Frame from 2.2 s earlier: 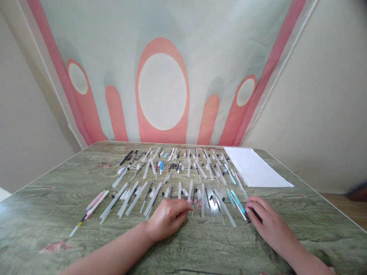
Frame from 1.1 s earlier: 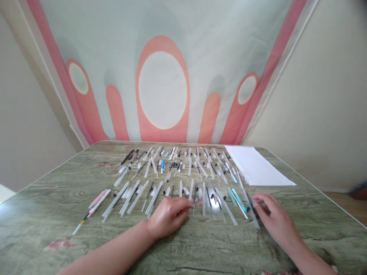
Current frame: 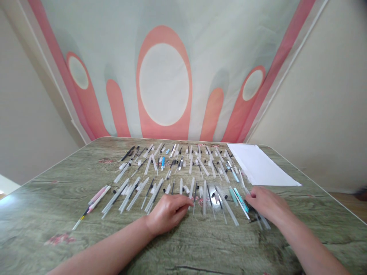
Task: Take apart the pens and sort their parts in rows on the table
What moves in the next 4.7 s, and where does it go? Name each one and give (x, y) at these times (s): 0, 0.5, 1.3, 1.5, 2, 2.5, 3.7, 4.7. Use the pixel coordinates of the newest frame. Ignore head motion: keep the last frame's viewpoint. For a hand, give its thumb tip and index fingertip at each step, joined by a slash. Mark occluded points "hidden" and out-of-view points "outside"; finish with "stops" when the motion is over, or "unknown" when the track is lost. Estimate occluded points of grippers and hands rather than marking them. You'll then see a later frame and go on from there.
translucent pen barrel: (261, 216) (261, 216) (261, 216) (261, 216) (213, 224) (176, 177) (180, 184) (177, 186)
thin ink refill: (257, 216) (257, 217) (264, 203) (252, 194) (228, 184) (207, 200) (202, 193) hidden
left hand: (186, 208)/(194, 208) (186, 207)/(194, 208) (187, 209)/(194, 208) (202, 210)/(205, 206) (219, 237)/(222, 229) (186, 180)/(185, 179) (196, 190)/(193, 188) (194, 190)/(194, 187)
right hand: (248, 194)/(254, 202) (248, 195)/(254, 203) (257, 193)/(257, 193) (244, 188)/(244, 187) (229, 174)/(228, 169) (211, 195)/(207, 191) (208, 197)/(206, 188) (208, 198)/(208, 199)

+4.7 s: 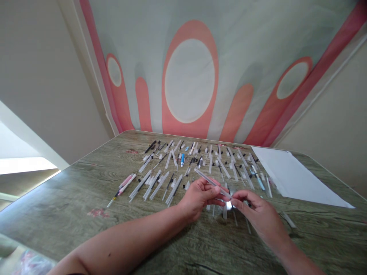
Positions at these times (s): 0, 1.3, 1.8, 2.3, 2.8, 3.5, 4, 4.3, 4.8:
small black pen end plug: hidden hidden (288, 214) (282, 211) (232, 198) (235, 198) (236, 197) (234, 197) (233, 199)

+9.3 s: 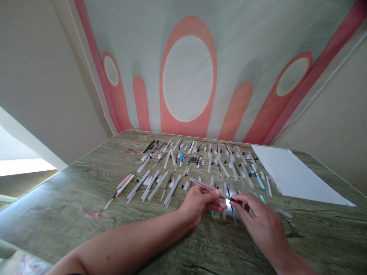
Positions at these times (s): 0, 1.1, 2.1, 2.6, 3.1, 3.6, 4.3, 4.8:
small black pen end plug: (231, 199) (231, 198) (234, 197) (234, 196) (234, 197) (238, 196) (234, 197) (233, 198)
right hand: (235, 205)/(234, 201) (236, 204)/(234, 199) (239, 202)/(236, 197) (240, 203)/(237, 198) (239, 203)/(237, 198) (241, 201)/(240, 197) (239, 204)/(237, 199) (237, 203)/(236, 203)

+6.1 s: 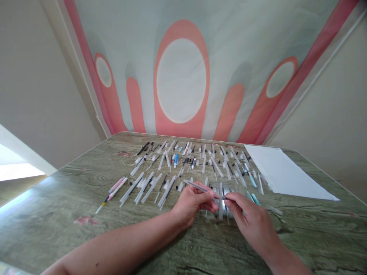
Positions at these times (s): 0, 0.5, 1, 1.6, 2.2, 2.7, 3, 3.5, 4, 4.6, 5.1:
right hand: (229, 204)/(226, 202) (228, 204)/(226, 204) (228, 204)/(226, 201) (229, 203)/(227, 208) (228, 204)/(226, 205) (228, 204)/(226, 208) (229, 202)/(227, 213) (228, 202)/(226, 212) (227, 203)/(226, 216) (227, 203)/(226, 213) (227, 203)/(228, 216)

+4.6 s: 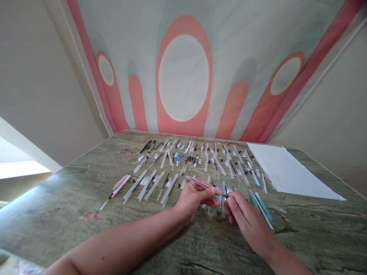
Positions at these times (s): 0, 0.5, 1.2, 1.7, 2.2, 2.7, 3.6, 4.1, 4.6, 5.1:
translucent pen barrel: (204, 186) (205, 187) (204, 187) (204, 188) (204, 188) (206, 188) (259, 212) (328, 185) (315, 193) (354, 249)
small black pen end plug: (227, 196) (226, 197) (226, 198) (226, 197) (226, 198) (239, 207) (278, 230) (305, 210) (319, 200) (365, 268)
white sheet of paper: (288, 171) (288, 171) (288, 171) (288, 171) (288, 171) (288, 171) (288, 171) (284, 169) (293, 174) (317, 209)
left hand: (216, 190)/(214, 192) (217, 193)/(213, 193) (216, 192)/(214, 193) (217, 193)/(214, 193) (218, 194)/(214, 193) (219, 195)/(215, 194) (222, 195)/(224, 197) (227, 210)/(231, 212) (231, 226)/(242, 226) outside
right hand: (230, 201)/(229, 211) (230, 201)/(231, 214) (229, 201)/(230, 213) (229, 200)/(229, 213) (230, 200)/(230, 214) (227, 200)/(225, 201) (243, 202)/(233, 196) (315, 177)/(323, 176) (302, 191)/(305, 185) (333, 249)/(334, 231)

